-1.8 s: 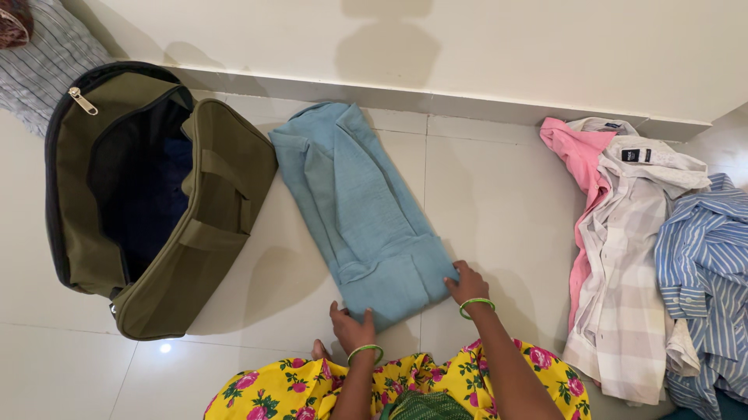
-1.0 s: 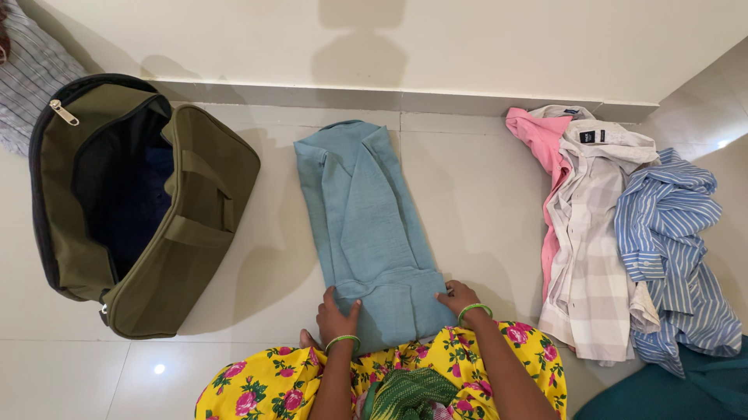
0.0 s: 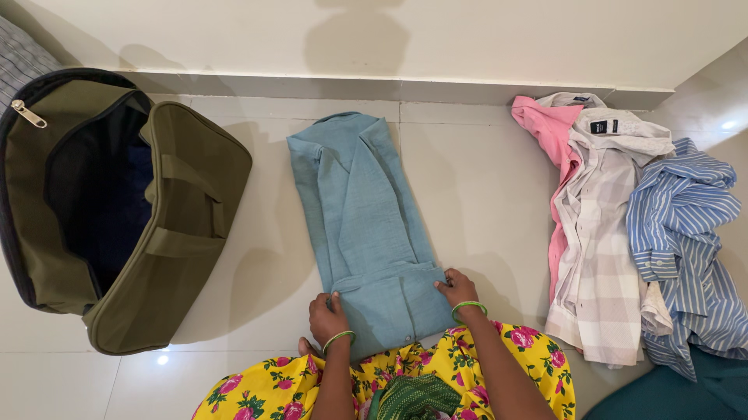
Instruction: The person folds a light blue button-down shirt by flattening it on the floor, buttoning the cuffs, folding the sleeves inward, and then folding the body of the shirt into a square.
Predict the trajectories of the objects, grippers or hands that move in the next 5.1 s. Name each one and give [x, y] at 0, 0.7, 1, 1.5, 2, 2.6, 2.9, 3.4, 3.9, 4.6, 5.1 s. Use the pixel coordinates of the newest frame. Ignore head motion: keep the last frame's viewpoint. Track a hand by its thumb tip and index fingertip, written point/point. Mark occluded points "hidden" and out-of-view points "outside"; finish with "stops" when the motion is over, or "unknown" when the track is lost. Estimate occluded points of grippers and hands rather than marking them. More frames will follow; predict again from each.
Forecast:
left hand: [335, 293]/[330, 300] [332, 290]/[330, 292] [331, 290]/[328, 289] [388, 298]/[377, 277] [368, 289]/[360, 287] [362, 286]/[357, 286] [361, 281]/[355, 279] [402, 319]/[393, 297] [401, 319]/[394, 291] [386, 357]/[382, 316] [376, 347]/[376, 310]
right hand: [435, 284]/[442, 283] [441, 279]/[445, 279] [446, 271]/[448, 265] [426, 279]/[424, 269] [423, 275]/[426, 270] [428, 273]/[430, 269] [433, 270]/[433, 263] [404, 315]/[394, 287] [400, 315]/[396, 283] [418, 346]/[394, 311] [418, 332]/[390, 300]

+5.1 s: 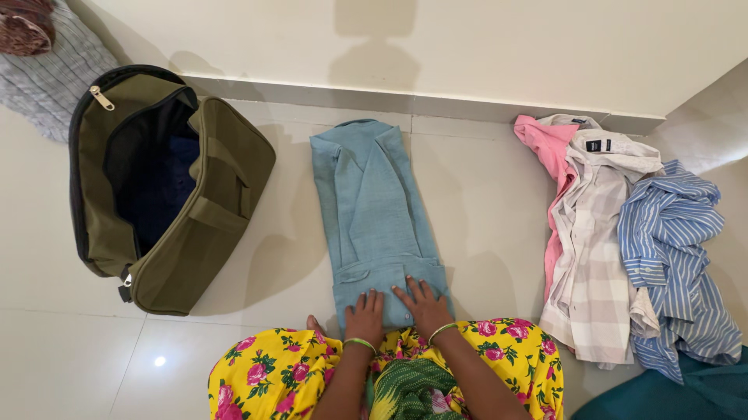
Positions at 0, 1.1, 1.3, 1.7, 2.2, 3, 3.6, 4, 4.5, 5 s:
light blue button-down shirt: [376, 226] [390, 251] [386, 251] stops
left hand: [379, 329]/[380, 296] [354, 280]/[342, 265] [354, 285]/[329, 273] [341, 280]/[332, 279] [338, 275]/[330, 278] [398, 298]/[395, 266] [346, 269]/[320, 257] [346, 275]/[329, 274] [339, 272]/[331, 274] [341, 271]/[335, 276]
right hand: [418, 316]/[393, 285] [443, 278]/[440, 269] [439, 282]/[447, 273] [437, 284]/[437, 276] [441, 276]/[442, 274] [401, 297]/[402, 263] [454, 270]/[464, 264] [437, 287]/[446, 289] [439, 285]/[444, 278] [442, 284]/[447, 277]

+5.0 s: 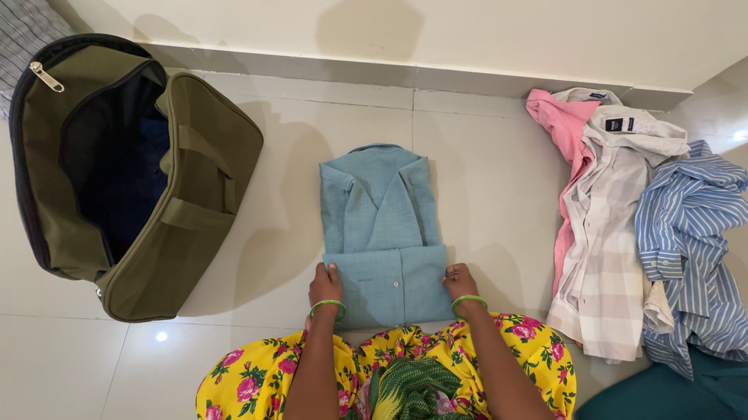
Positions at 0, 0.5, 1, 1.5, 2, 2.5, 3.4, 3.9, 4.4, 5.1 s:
light blue button-down shirt: [382, 237] [383, 236] [384, 237] [380, 238] [379, 241] [377, 244] [392, 281] [393, 275] [392, 264] [393, 261]
left hand: [333, 265]/[327, 269] [364, 264]/[349, 243] [385, 285]/[381, 256] [386, 294]/[374, 258] [379, 330]/[380, 288] [358, 319]/[358, 289] [348, 275]/[322, 263] [341, 273]/[328, 272] [338, 246]/[319, 237] [336, 249]/[327, 241]
right hand: [441, 276]/[448, 269] [431, 265]/[436, 247] [407, 286]/[409, 256] [404, 290]/[410, 255] [409, 328]/[392, 288] [408, 321]/[394, 293] [453, 268]/[449, 263] [440, 292]/[442, 279] [440, 261]/[442, 255] [444, 259]/[449, 246]

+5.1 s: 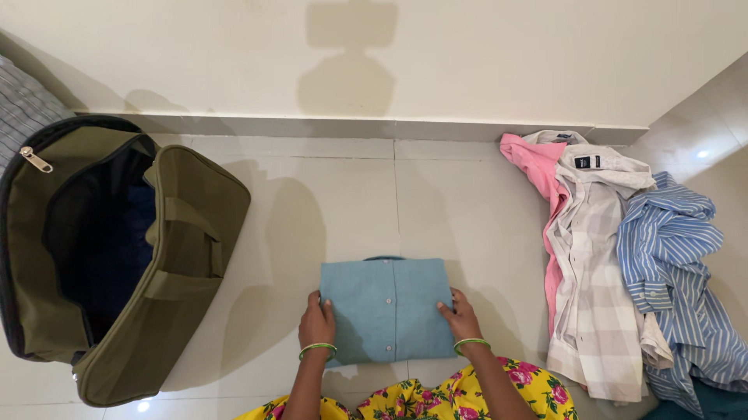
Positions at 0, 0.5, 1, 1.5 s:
left hand: [329, 301]/[319, 294] [321, 292]/[302, 278] [355, 314]/[339, 287] [348, 293]/[331, 268]
right hand: [438, 304]/[442, 289] [465, 288]/[482, 270] [416, 313]/[421, 283] [426, 291]/[439, 264]

